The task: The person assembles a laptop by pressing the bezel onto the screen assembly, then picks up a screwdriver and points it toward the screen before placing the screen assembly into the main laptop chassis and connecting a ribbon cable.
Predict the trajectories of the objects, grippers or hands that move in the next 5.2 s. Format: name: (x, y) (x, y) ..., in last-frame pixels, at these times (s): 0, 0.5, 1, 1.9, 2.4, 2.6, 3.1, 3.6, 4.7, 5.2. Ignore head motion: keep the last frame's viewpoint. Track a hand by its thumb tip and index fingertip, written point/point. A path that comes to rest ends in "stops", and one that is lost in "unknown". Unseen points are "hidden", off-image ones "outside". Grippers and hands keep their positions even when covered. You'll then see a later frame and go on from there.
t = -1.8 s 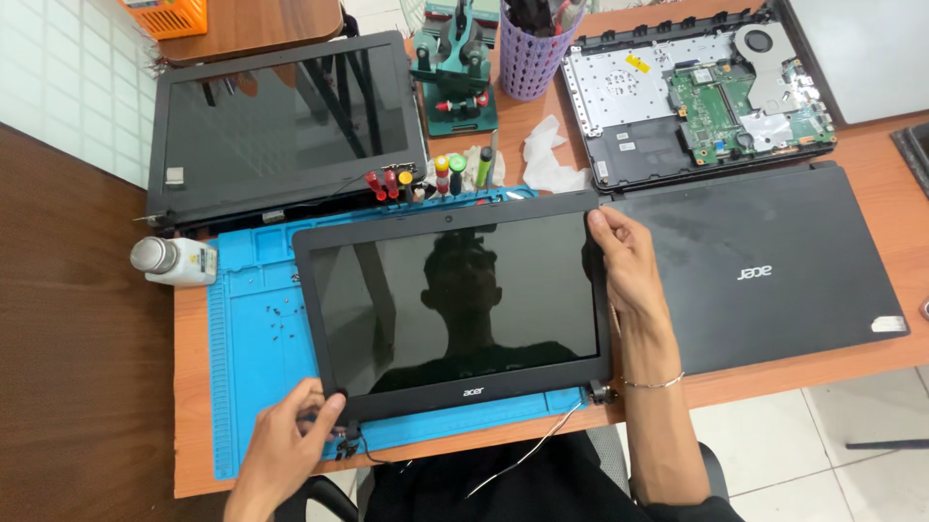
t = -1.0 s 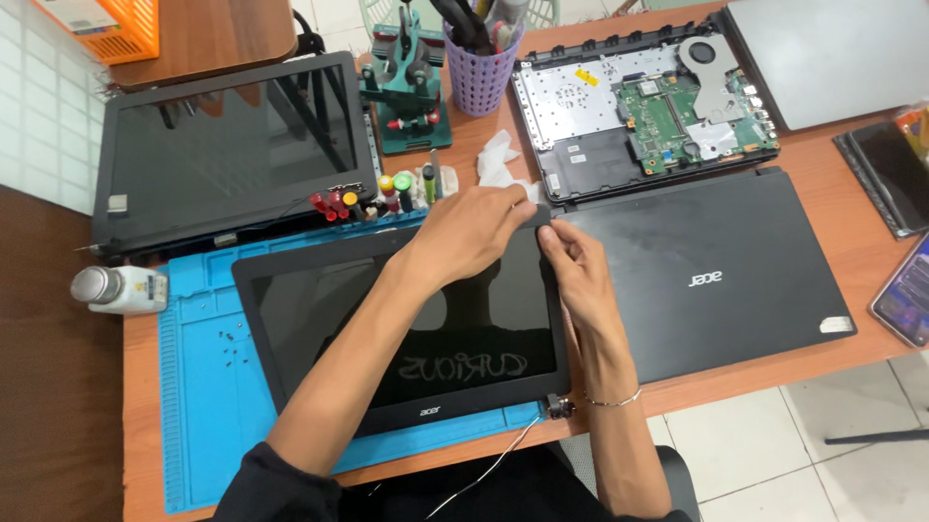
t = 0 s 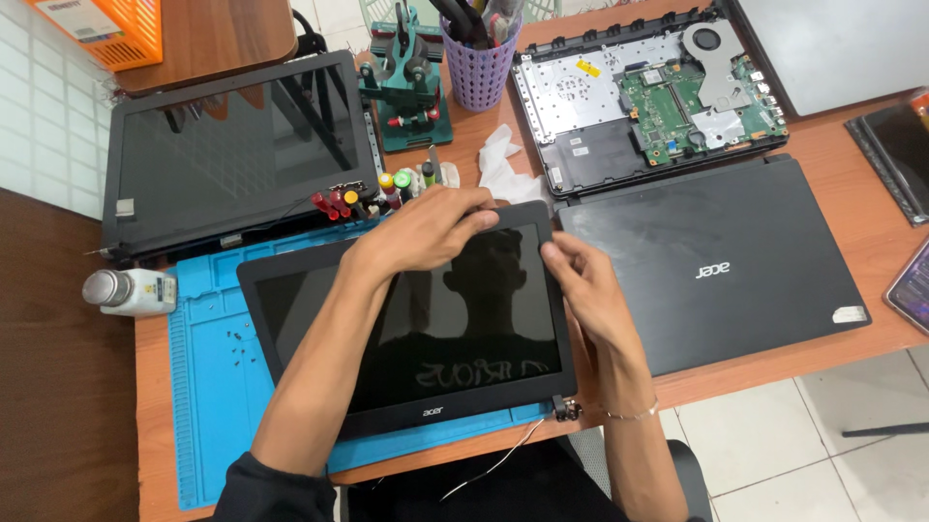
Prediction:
left hand: (493, 217)/(488, 214) (530, 199)/(515, 197) (537, 195)/(518, 198) (528, 185)/(508, 190) (524, 189)/(507, 197) (527, 199)/(512, 199) (511, 274)/(514, 227) (530, 425)/(536, 394) (540, 411)/(540, 383) (534, 404)/(538, 379)
right hand: (546, 249)/(530, 246) (539, 264)/(532, 266) (546, 308)/(542, 310) (557, 347)/(563, 368) (558, 365)/(542, 388) (558, 368)/(543, 391) (562, 368)/(547, 393) (567, 370)/(558, 399) (586, 412)/(597, 368) (563, 409)/(572, 383)

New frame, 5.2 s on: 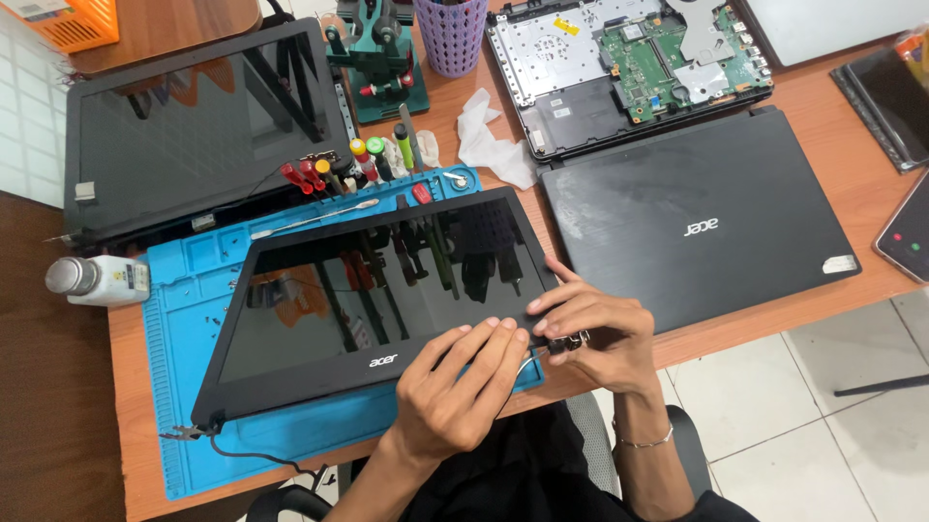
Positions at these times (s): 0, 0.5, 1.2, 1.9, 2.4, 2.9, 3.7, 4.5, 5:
left hand: (515, 353)/(517, 328) (517, 345)/(516, 323) (526, 340)/(525, 324) (516, 351)/(511, 336) (503, 349)/(495, 334) (478, 351)/(470, 335) (454, 349)/(444, 338) (442, 347)/(434, 338) (444, 340)/(437, 338)
right hand: (546, 361)/(554, 334) (547, 335)/(556, 314) (563, 317)/(569, 311) (566, 319)/(573, 313) (572, 324)/(577, 311) (574, 317)/(582, 305) (584, 311)/(589, 296) (581, 307)/(588, 290) (577, 349)/(604, 295)

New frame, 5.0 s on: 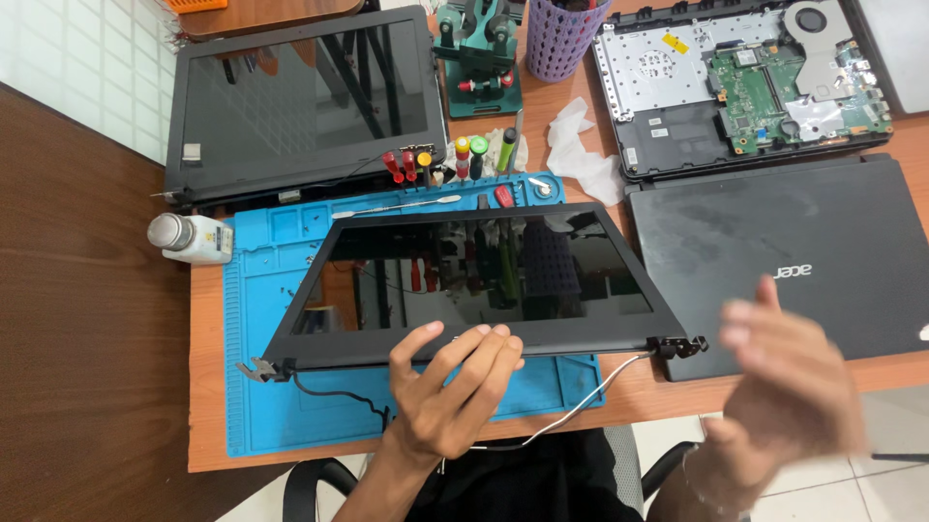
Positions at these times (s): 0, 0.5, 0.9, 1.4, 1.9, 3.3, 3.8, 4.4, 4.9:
left hand: (520, 349)/(517, 347) (524, 358)/(518, 349) (532, 358)/(532, 356) (535, 364)/(533, 357) (545, 363)/(537, 354) (537, 361)/(535, 361) (514, 362)/(504, 350) (497, 360)/(491, 353) (509, 358)/(509, 356)
right hand: (678, 385)/(719, 334) (580, 353)/(552, 327) (575, 354)/(552, 334) (575, 353)/(553, 335) (574, 352)/(554, 336) (572, 355)/(556, 343) (571, 352)/(558, 340) (548, 353)/(538, 341) (554, 354)/(537, 342)

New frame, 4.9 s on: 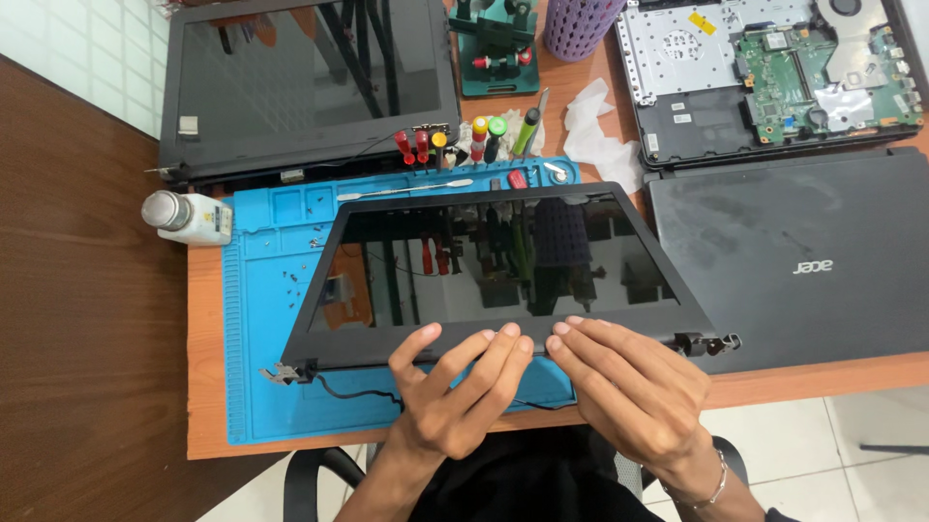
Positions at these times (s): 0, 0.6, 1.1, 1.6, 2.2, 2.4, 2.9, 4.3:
black Acer laptop screen assembly with bezel: (491, 261) (489, 264) (488, 266) (485, 269) (485, 271) (487, 271) (482, 271) (478, 278)
left hand: (525, 348)/(526, 347) (493, 350)/(490, 353) (468, 352)/(461, 349) (470, 352)/(461, 347) (447, 348)/(442, 345) (443, 353)/(438, 342) (432, 347)/(427, 343) (414, 367)/(400, 350)
right hand: (575, 346)/(558, 334) (573, 345)/(564, 335) (571, 341)/(563, 337) (531, 354)/(499, 330) (525, 345)/(491, 327) (526, 343)/(493, 327) (488, 352)/(471, 333) (487, 341)/(456, 332)

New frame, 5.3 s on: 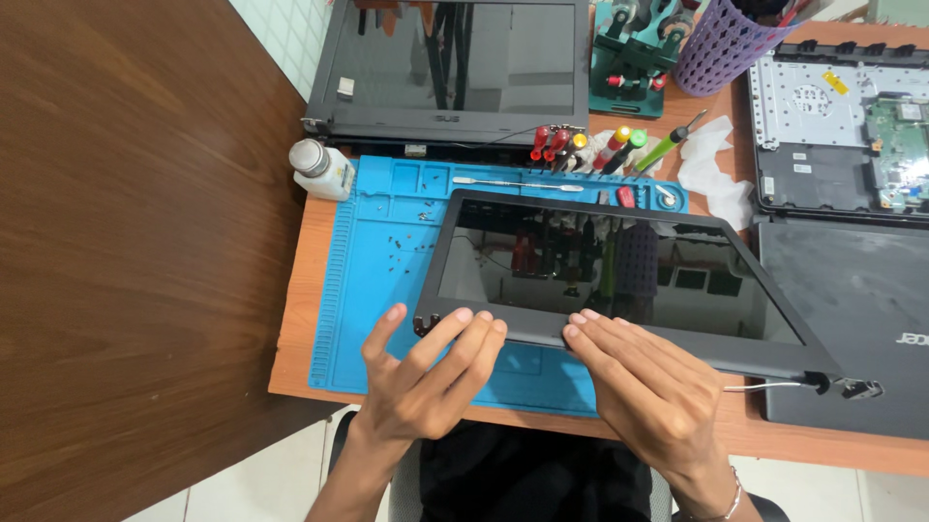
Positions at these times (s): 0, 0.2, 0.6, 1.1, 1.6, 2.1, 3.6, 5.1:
black Acer laptop screen assembly with bezel: (604, 273) (603, 271) (605, 269) (601, 275) (608, 276) (614, 280) (597, 297) (565, 295)
left hand: (494, 332)/(500, 335) (495, 329)/(501, 334) (497, 347)/(497, 344) (444, 328)/(440, 311) (476, 320)/(460, 307) (504, 341)/(480, 319) (440, 307)/(450, 330) (426, 318)/(426, 319)
right hand: (590, 339)/(576, 321) (588, 338)/(574, 322) (562, 333)/(544, 316) (570, 328)/(561, 315) (596, 321)/(586, 301) (596, 329)/(584, 307) (555, 405)/(531, 374) (692, 329)/(713, 286)

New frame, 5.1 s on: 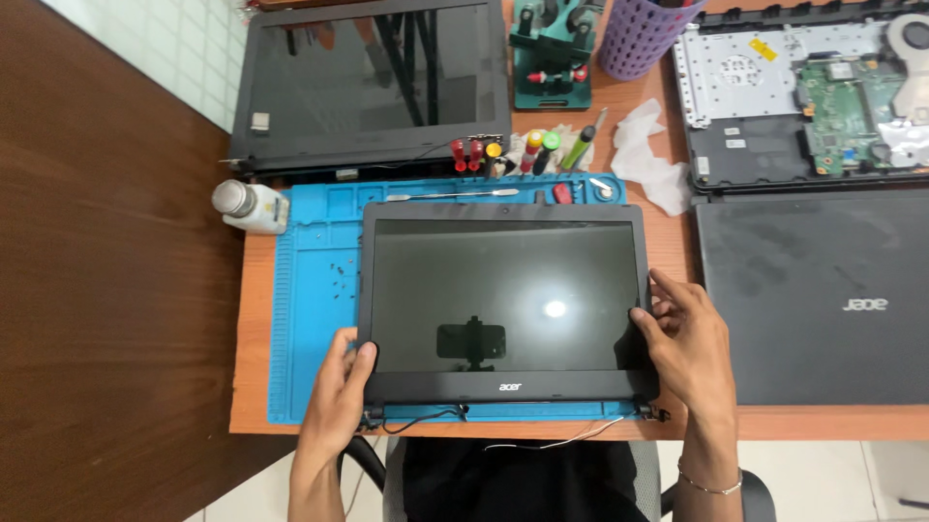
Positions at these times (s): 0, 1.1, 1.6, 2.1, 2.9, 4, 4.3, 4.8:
left hand: (370, 343)/(375, 342) (388, 344)/(363, 329) (386, 334)/(364, 368) (383, 323)/(368, 356) (387, 319)/(368, 352) (386, 317)/(370, 344) (437, 285)/(430, 290) (573, 186)/(576, 128)
right hand: (636, 315)/(650, 270) (631, 311)/(649, 267) (642, 308)/(654, 270) (647, 306)/(659, 265) (646, 305)/(661, 265) (648, 301)/(665, 264) (619, 268)/(639, 216) (595, 235)/(615, 166)

